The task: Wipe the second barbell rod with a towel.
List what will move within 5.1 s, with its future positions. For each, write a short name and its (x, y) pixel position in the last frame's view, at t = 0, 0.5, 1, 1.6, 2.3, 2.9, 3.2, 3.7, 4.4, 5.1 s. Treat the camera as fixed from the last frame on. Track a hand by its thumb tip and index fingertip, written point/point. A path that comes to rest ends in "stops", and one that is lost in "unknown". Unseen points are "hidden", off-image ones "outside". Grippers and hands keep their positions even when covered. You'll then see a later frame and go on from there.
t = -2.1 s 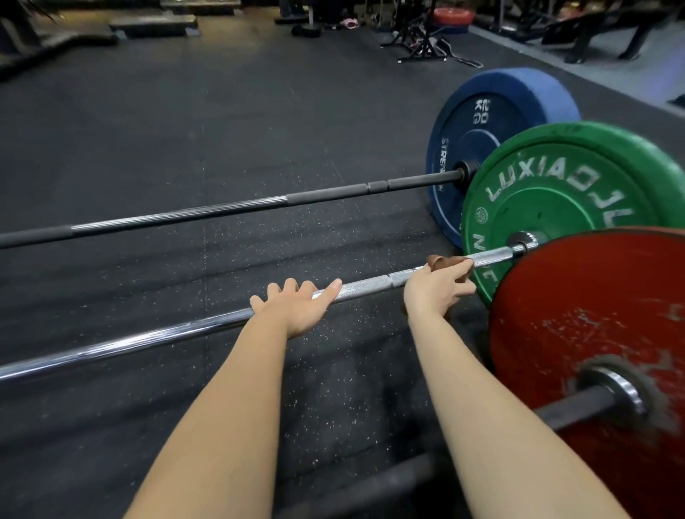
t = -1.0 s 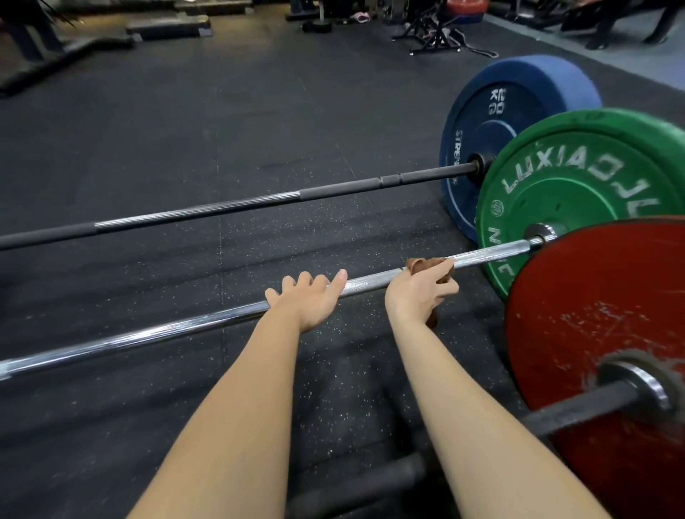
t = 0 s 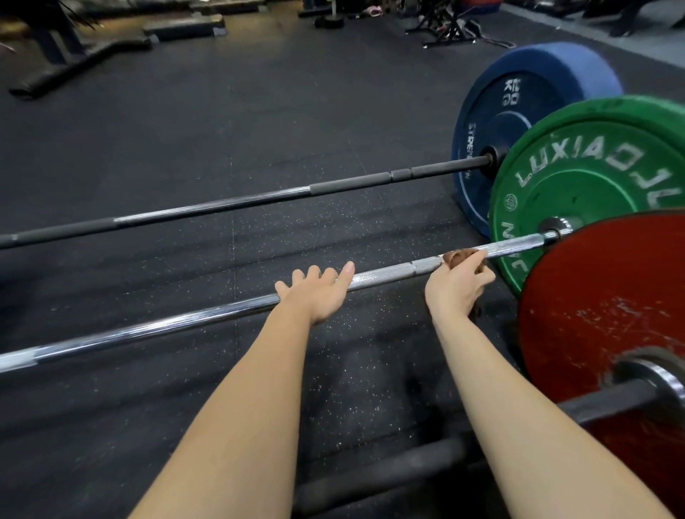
brown towel: (460, 260) (407, 275) (392, 279) (415, 275) (376, 290) (284, 314) (290, 316) (273, 321) (220, 306) (233, 303)
left hand: (346, 268)/(334, 275) (334, 266)/(329, 275) (253, 301)/(247, 290) (264, 302)/(249, 295) (264, 301)/(249, 296) (224, 296)/(248, 293) (215, 287)/(256, 290) (264, 281)/(270, 312) (224, 279)/(202, 325) (241, 278)/(218, 316)
right hand: (447, 264)/(490, 254) (390, 280)/(427, 264) (373, 288)/(420, 273) (399, 290)/(417, 279) (364, 291)/(388, 267) (278, 313)/(300, 292) (281, 303)/(294, 290) (281, 281)/(268, 299) (314, 267)/(329, 297) (318, 268)/(327, 301)

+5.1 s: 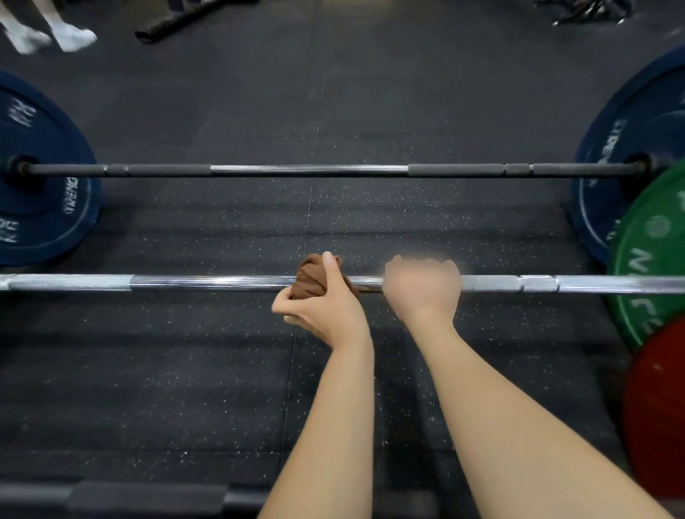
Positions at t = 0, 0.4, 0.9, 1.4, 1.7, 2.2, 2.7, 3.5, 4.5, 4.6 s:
brown towel: (316, 277) (271, 275) (215, 272) (265, 273) (266, 275) (232, 268) (228, 270) (224, 294) (148, 277) (147, 277)
left hand: (330, 253)/(299, 287) (292, 252)/(257, 284) (235, 253)/(201, 283) (282, 256)/(254, 284) (283, 258)/(256, 284) (251, 256)/(218, 278) (246, 255)/(217, 280) (239, 257)/(205, 273) (152, 255)/(132, 273) (154, 255)/(132, 273)
right hand: (409, 259)/(410, 297) (410, 266)/(407, 289) (312, 275)/(311, 276) (298, 263)/(310, 281) (316, 268)/(324, 286) (321, 257)/(330, 285) (321, 258)/(329, 286) (337, 282)/(323, 280) (221, 262)/(242, 292) (221, 261)/(241, 285)

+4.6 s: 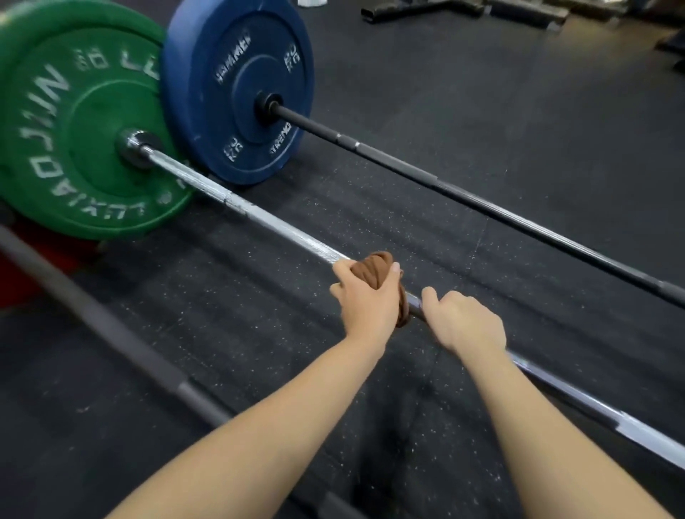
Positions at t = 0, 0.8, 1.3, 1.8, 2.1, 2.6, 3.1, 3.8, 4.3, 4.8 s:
brown towel: (377, 274) (360, 268) (371, 281) (375, 283) (339, 254) (334, 256) (326, 250) (312, 241) (278, 219) (302, 239)
left hand: (397, 259)/(363, 262) (381, 253)/(350, 260) (393, 266)/(362, 268) (398, 269)/(365, 270) (356, 241)/(328, 246) (353, 241)/(322, 243) (344, 233)/(315, 238) (330, 227)/(300, 234) (300, 209)/(267, 212) (323, 229)/(292, 229)
right hand: (440, 291)/(441, 321) (444, 291)/(448, 321) (443, 290)/(446, 321) (446, 290)/(446, 323) (447, 293)/(446, 323) (441, 293)/(448, 329) (374, 258)/(379, 286) (384, 268)/(375, 273) (388, 269)/(374, 271) (345, 235)/(353, 252)

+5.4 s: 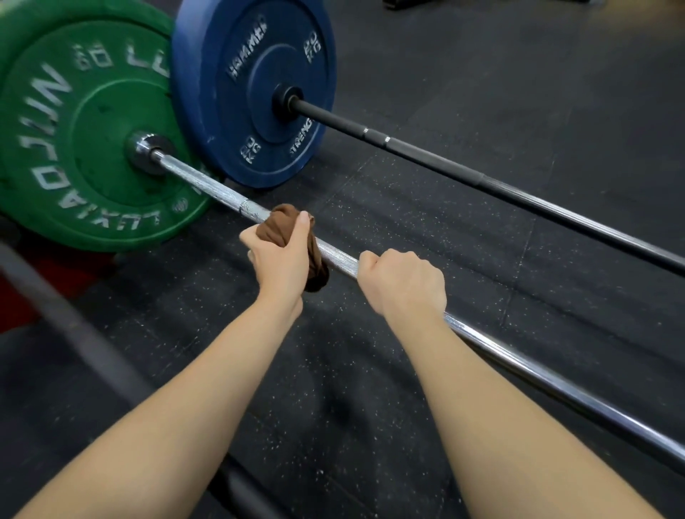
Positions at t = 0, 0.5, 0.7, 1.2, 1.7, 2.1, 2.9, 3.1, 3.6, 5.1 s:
brown towel: (287, 230) (313, 238) (282, 223) (312, 240) (298, 233) (260, 207) (271, 212) (263, 206) (268, 209) (229, 197)
left hand: (306, 211)/(273, 224) (332, 226)/(298, 232) (303, 209)/(270, 218) (333, 229)/(299, 232) (322, 217)/(288, 225) (282, 192)/(248, 202) (287, 203)/(256, 210) (274, 188)/(242, 201) (288, 211)/(257, 207) (247, 191)/(219, 190)
right hand: (386, 255)/(386, 287) (384, 256)/(385, 285) (392, 266)/(385, 281) (377, 257)/(375, 281) (354, 247)/(347, 260) (359, 260)/(347, 254) (362, 263)/(345, 255) (362, 265)/(345, 253) (362, 261)/(345, 260) (297, 220)/(295, 215)

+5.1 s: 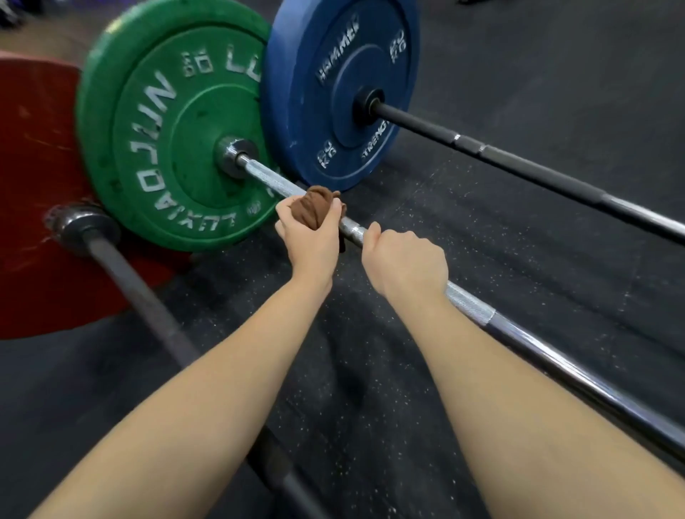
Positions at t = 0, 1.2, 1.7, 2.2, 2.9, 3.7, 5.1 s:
brown towel: (318, 208) (289, 190) (272, 179) (274, 180) (246, 152) (246, 156) (236, 155)
left hand: (338, 202)/(308, 199) (310, 189)/(281, 187) (287, 178)/(261, 180) (292, 173)/(265, 179) (266, 134)/(236, 152) (263, 143)/(237, 159) (256, 145)/(224, 154)
right hand: (389, 236)/(384, 229) (378, 222)/(388, 261) (380, 222)/(391, 259) (306, 204)/(337, 222) (313, 203)/(342, 221) (313, 202)/(342, 220) (320, 221)/(340, 223)

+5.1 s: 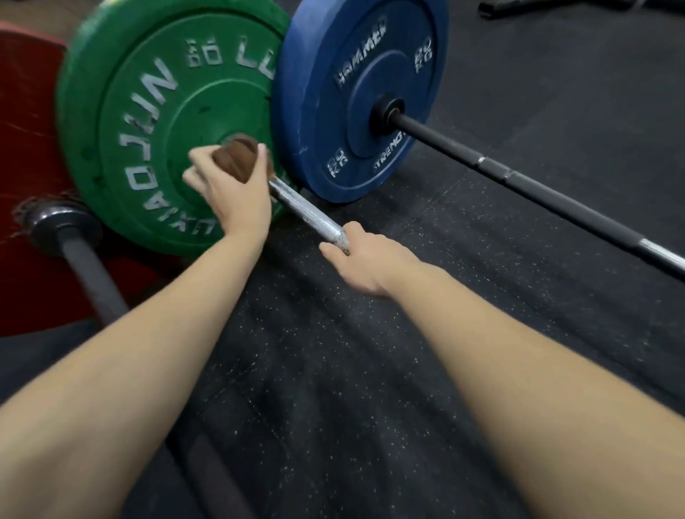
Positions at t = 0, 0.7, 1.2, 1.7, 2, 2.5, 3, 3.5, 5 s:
brown towel: (240, 159) (306, 176) (310, 187) (302, 205) (332, 216) (312, 192) (358, 227) (326, 194) (365, 243)
left hand: (263, 150)/(226, 157) (321, 198)/(298, 169) (308, 175)/(311, 175) (330, 189)/(309, 200) (349, 198)/(341, 215) (316, 167)/(305, 177) (357, 205)/(344, 222) (317, 176)/(310, 189) (366, 216)/(355, 234)
right hand: (326, 242)/(348, 244) (355, 254)/(361, 247) (355, 252)/(363, 247) (354, 253)/(367, 250) (355, 252)/(370, 257) (356, 251)/(369, 252) (355, 251)/(369, 256) (357, 251)/(371, 253) (438, 345)/(498, 359)

